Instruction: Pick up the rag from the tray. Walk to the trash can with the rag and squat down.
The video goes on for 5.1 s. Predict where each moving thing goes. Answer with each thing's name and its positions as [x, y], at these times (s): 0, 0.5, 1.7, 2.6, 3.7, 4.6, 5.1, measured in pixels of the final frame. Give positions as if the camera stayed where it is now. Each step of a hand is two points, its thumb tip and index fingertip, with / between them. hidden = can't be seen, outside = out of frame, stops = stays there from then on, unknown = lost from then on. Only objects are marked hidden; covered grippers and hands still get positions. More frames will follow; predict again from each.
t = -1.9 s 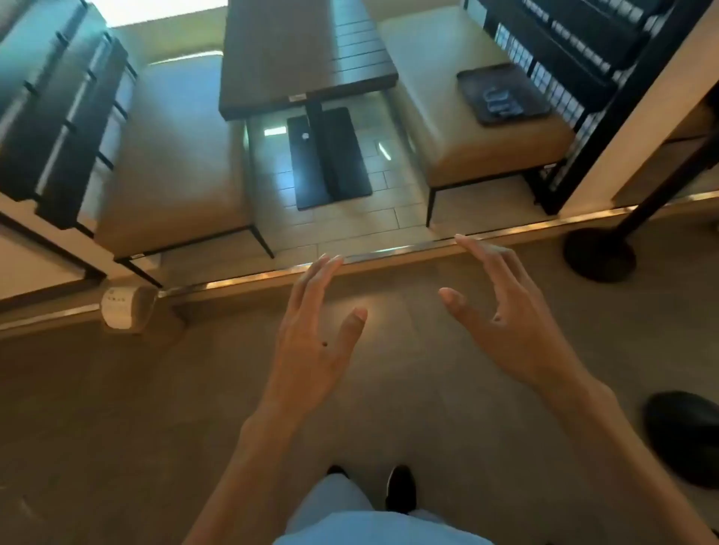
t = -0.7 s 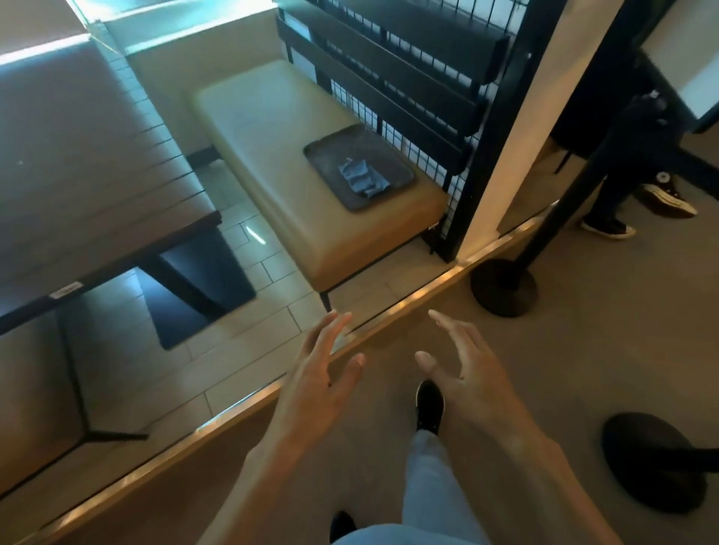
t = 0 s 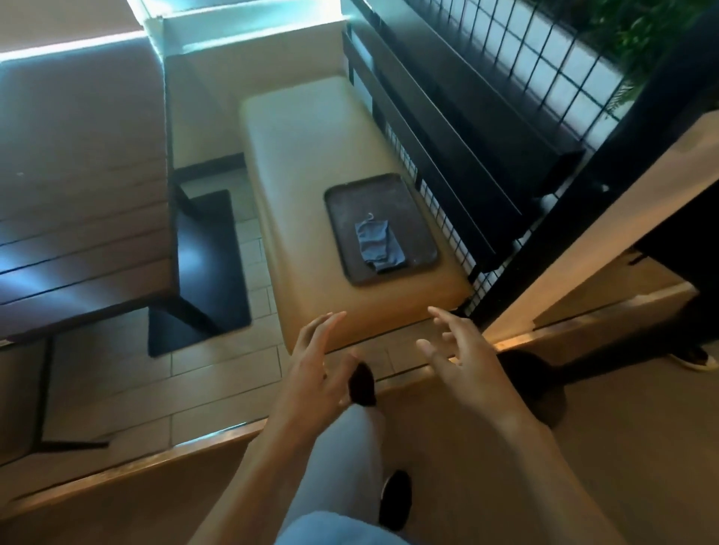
blue rag: [380, 245] [380, 245] [379, 245] [382, 189] [199, 296] outside outside
left hand: [355, 350]/[345, 311] [370, 217]/[363, 203] [364, 224]/[364, 222] [369, 191]/[368, 184] [169, 280]/[157, 261] outside outside
right hand: [421, 341]/[429, 303] [398, 225]/[401, 215] [375, 226]/[373, 221] [386, 195]/[386, 190] [181, 265]/[187, 258] outside outside

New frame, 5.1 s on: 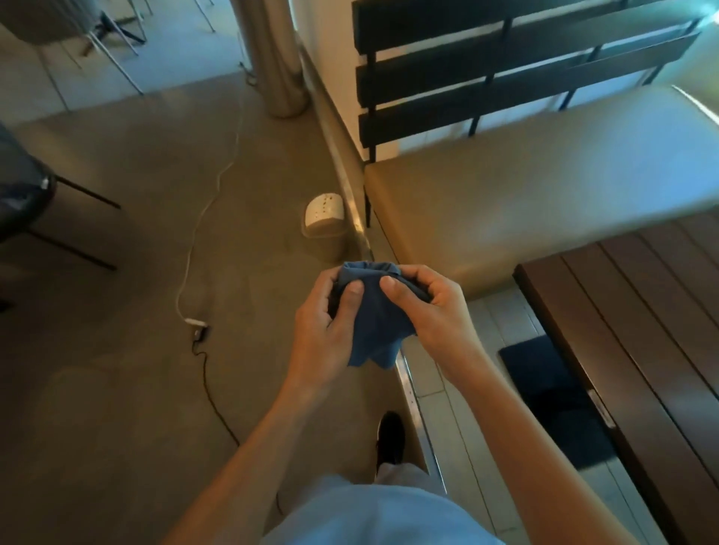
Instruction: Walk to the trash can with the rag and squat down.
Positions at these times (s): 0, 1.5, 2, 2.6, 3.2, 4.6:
blue rag: [375, 311] [224, 75] [251, 33] [255, 18] [219, 51] [226, 82]
left hand: [357, 281]/[362, 268] [217, 61]/[224, 62] [244, 17]/[252, 19] [259, 3]/[265, 8] [229, 38]/[237, 45] [237, 73]/[243, 80]
right hand: [387, 283]/[384, 274] [235, 57]/[235, 60] [261, 22]/[262, 24] [267, 15]/[268, 16] [227, 47]/[233, 49] [232, 83]/[236, 84]

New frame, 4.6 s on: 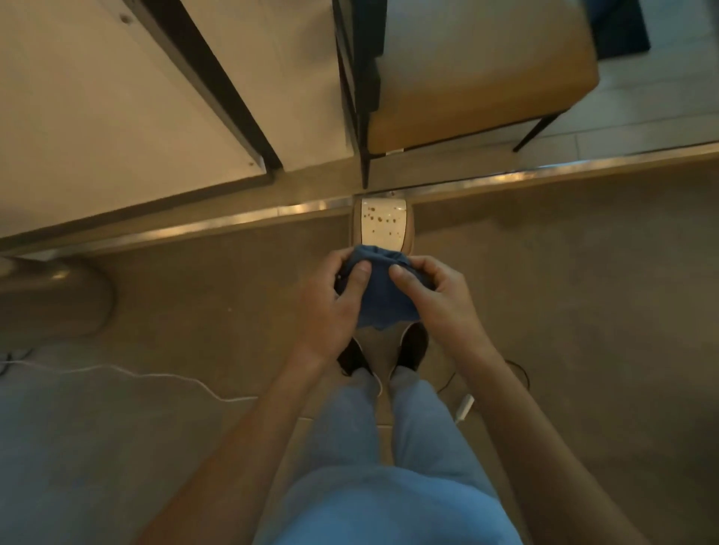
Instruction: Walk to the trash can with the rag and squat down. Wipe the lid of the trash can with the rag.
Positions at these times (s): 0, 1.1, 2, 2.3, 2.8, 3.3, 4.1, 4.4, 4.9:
blue rag: [380, 288] [374, 259] [373, 258] [371, 255] [358, 241] [363, 239] [361, 233] [359, 221] [364, 241]
left hand: [363, 261]/[366, 253] [363, 248]/[363, 241] [375, 261]/[367, 250] [367, 256]/[364, 247] [352, 233]/[349, 223] [360, 231]/[353, 220] [359, 220]/[350, 209] [359, 198]/[360, 197] [357, 232]/[352, 222]
right hand: [395, 269]/[391, 264] [377, 248]/[375, 245] [373, 248]/[372, 245] [374, 246]/[372, 242] [397, 211]/[397, 203] [394, 208]/[387, 204] stops

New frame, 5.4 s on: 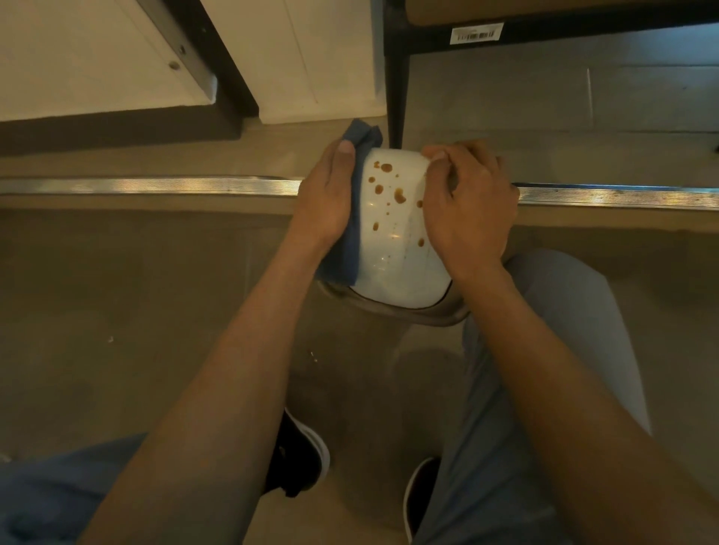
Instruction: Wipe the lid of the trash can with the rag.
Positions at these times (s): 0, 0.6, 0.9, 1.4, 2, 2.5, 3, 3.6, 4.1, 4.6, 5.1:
blue rag: [352, 209] [353, 209] [355, 230] [355, 216] [346, 255] [356, 202] [351, 237] [343, 251] [355, 214] [347, 226] [343, 249]
left hand: [347, 145]/[364, 150] [352, 137]/[368, 149] [338, 174]/[350, 164] [355, 143]/[367, 150] [345, 244]/[320, 210] [357, 127]/[373, 155] [342, 174]/[342, 160] [342, 237]/[323, 199] [353, 140]/[365, 144] [346, 154]/[352, 143] [339, 228]/[320, 195]

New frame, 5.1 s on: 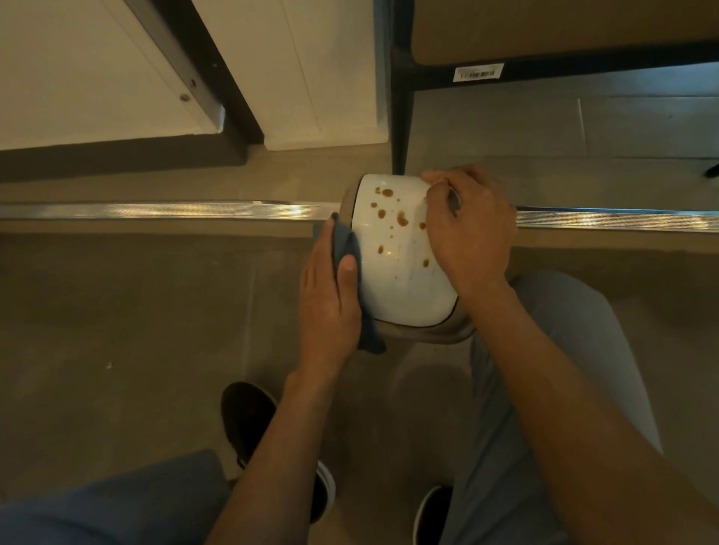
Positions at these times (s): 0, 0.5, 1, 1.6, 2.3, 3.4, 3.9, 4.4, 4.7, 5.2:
blue rag: [353, 276] [340, 231] [339, 214] [362, 205] [366, 201] [378, 181] [377, 180] stops
left hand: [350, 256]/[329, 224] [349, 165]/[356, 188] [368, 166]/[380, 173] [387, 158]/[393, 154] [369, 185]/[375, 175] [396, 159]/[398, 169] [395, 164]/[402, 160] [397, 173]/[406, 166] [392, 147]/[399, 157] [393, 155]/[401, 159]

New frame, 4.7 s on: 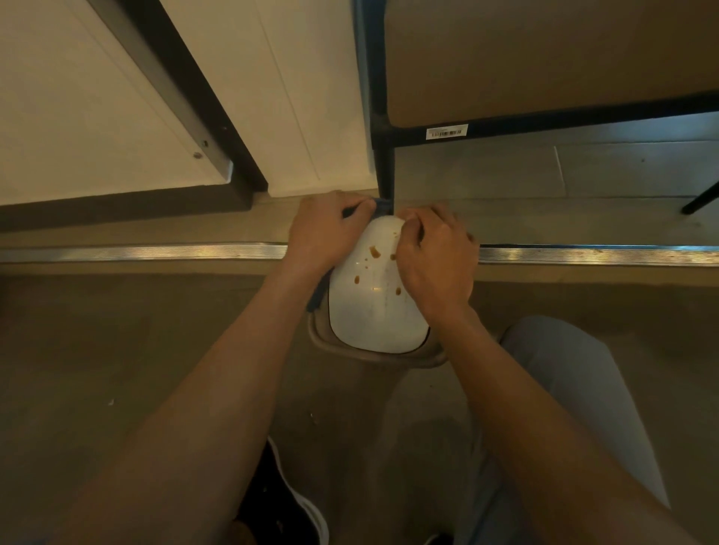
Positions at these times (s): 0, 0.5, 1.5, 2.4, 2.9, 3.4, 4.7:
blue rag: [355, 218] [356, 222] [354, 224] [358, 220] [344, 227] [350, 233] [340, 237]
left hand: [372, 195]/[380, 203] [373, 202]/[381, 205] [381, 218]/[386, 212] [385, 210]/[395, 215] [370, 225]/[376, 212] [373, 226]/[362, 201] [363, 256]/[368, 227]

